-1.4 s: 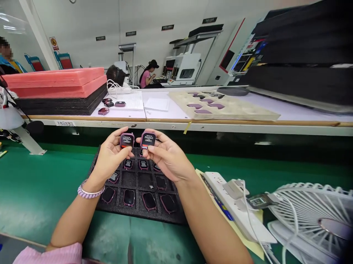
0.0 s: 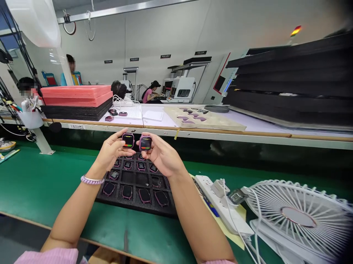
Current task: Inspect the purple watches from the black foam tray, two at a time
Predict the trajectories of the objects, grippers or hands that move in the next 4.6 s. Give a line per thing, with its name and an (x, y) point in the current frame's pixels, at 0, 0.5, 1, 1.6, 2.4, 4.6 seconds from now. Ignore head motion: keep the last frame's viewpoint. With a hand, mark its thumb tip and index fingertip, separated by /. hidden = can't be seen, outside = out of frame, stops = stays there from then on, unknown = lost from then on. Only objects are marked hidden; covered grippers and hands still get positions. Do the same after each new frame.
purple smartwatch: (128, 140) (121, 128) (118, 114) (126, 109) (128, 122) hidden
purple smartwatch: (146, 143) (144, 125) (143, 114) (145, 110) (143, 123) (167, 152)
left hand: (127, 142)/(128, 129) (123, 133)/(123, 117) (125, 125)/(121, 101) (136, 119)/(130, 99) (138, 125)/(132, 112) unknown
right hand: (148, 136)/(142, 135) (144, 112)/(144, 113) (142, 123)/(140, 103) (143, 119)/(143, 99) (141, 125)/(141, 114) (163, 152)/(161, 148)

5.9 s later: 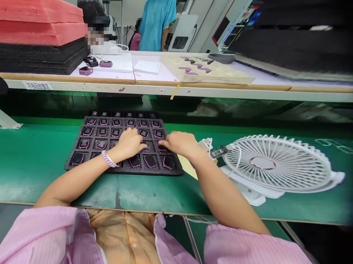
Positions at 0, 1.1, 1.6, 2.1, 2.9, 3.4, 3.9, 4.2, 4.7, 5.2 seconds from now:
purple smartwatch: (146, 147) (94, 93) (109, 104) (108, 104) (106, 101) (108, 103) (108, 104) (108, 103) (110, 104) (119, 104)
purple smartwatch: (162, 147) (125, 106) (128, 107) (130, 108) (136, 106) (138, 105) (138, 106) (138, 107) (132, 110) (136, 107)
left hand: (144, 146)/(140, 143) (112, 98)/(110, 92) (119, 110)/(116, 96) (116, 111)/(114, 96) (116, 108)/(112, 95) (118, 109)/(114, 95) (117, 110)/(115, 96) (117, 110)/(115, 96) (119, 111)/(116, 97) (115, 97)/(117, 94)
right hand: (159, 140)/(166, 145) (127, 104)/(120, 99) (133, 106)/(124, 99) (133, 107)/(125, 99) (138, 104)/(130, 96) (139, 105)/(131, 96) (140, 107)/(131, 96) (140, 107)/(131, 97) (134, 111)/(127, 100) (139, 99)/(133, 100)

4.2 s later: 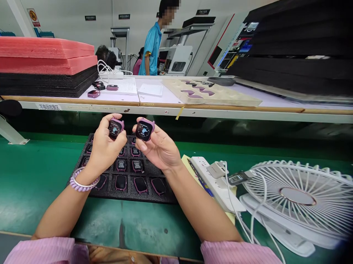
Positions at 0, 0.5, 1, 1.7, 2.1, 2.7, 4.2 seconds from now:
purple smartwatch: (115, 128) (116, 128) (125, 127) (127, 129) (126, 130) stops
left hand: (123, 132)/(121, 118) (125, 132)/(122, 119) (121, 118)/(123, 115) (128, 134)/(126, 121) (130, 135)/(127, 121) (131, 136)/(129, 120) (130, 134)/(131, 121)
right hand: (147, 132)/(137, 120) (141, 135)/(133, 123) (145, 122)/(139, 121) (141, 133)/(139, 121) (141, 136)/(139, 121) (141, 137)/(140, 121) (140, 133)/(140, 121)

